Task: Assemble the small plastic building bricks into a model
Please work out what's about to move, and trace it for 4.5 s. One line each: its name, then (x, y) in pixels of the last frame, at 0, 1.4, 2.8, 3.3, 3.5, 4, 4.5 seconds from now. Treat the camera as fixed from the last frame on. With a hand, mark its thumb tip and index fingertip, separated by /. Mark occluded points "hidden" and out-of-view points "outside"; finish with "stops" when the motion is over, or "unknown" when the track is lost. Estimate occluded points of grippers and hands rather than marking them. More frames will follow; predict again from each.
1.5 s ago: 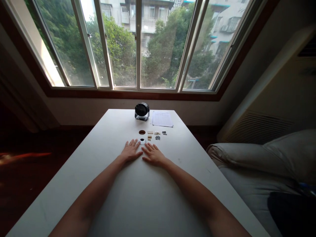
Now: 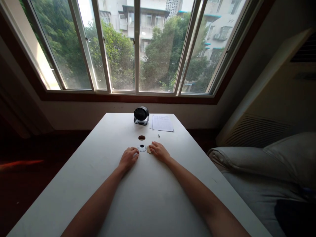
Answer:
bunch of small tan, grey and black pieces: (150, 149) (151, 165) (151, 164) (141, 159) (139, 157) (146, 160) (144, 161)
left hand: (138, 155)/(140, 154) (148, 165)/(149, 154) (151, 169)/(154, 158) (153, 172)/(159, 163) (151, 168)/(155, 161) (147, 163)/(149, 159) (143, 157)/(143, 154)

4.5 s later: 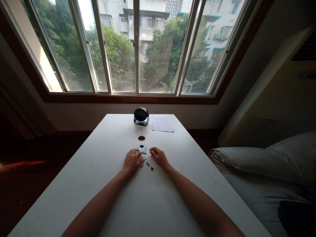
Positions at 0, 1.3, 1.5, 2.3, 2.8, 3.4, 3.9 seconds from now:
bunch of small tan, grey and black pieces: (144, 161) (136, 160) (135, 159) (144, 156) (135, 156) (123, 157) (125, 159)
left hand: (142, 157)/(143, 154) (155, 168)/(156, 165) (151, 165)/(152, 165) (144, 160)/(144, 159) (138, 155)/(138, 155) (140, 157)/(140, 156) (147, 163)/(149, 159)
right hand: (152, 151)/(150, 151) (157, 147)/(154, 149) (157, 147)/(155, 150) (155, 149)/(153, 151) stops

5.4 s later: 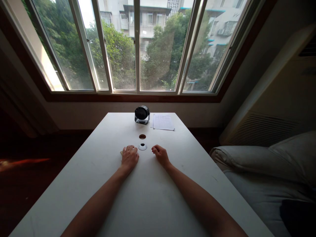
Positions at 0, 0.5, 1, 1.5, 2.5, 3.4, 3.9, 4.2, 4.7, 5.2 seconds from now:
bunch of small tan, grey and black pieces: (123, 153) (120, 153) (116, 154) (118, 152) (128, 151) (123, 152) (125, 153) (127, 151) (124, 146) (120, 145)
left hand: (138, 154)/(138, 152) (131, 149)/(132, 149) (132, 149)/(134, 148) (135, 152)/(136, 151) (129, 148)/(130, 149) (118, 147)/(119, 147) (124, 149)/(125, 145) (130, 154)/(130, 144) (132, 154)/(134, 147) (129, 150)/(131, 147)

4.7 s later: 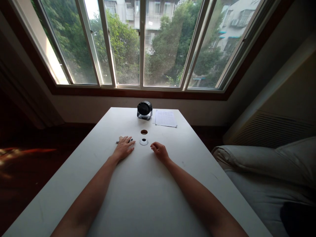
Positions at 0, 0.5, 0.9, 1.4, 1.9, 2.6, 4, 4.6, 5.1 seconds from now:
bunch of small tan, grey and black pieces: (126, 141) (122, 140) (121, 142) (122, 143) (122, 143) (118, 142) (118, 143) (120, 139) (121, 139)
left hand: (133, 148)/(136, 142) (131, 144)/(133, 141) (136, 146)/(135, 147) (138, 148)/(137, 147) (141, 151)/(140, 144) (135, 146)/(133, 139) (135, 146)/(135, 142) (117, 140)/(116, 136) (119, 140)/(118, 136)

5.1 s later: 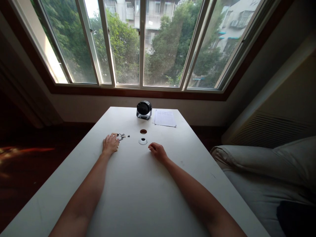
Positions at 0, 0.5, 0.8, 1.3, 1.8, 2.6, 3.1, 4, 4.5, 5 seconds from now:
right hand: (151, 147)/(150, 149) (151, 147)/(150, 149) (151, 148)/(150, 150) (150, 148)/(149, 150) (150, 148)/(149, 150) (145, 154)/(147, 144) unknown

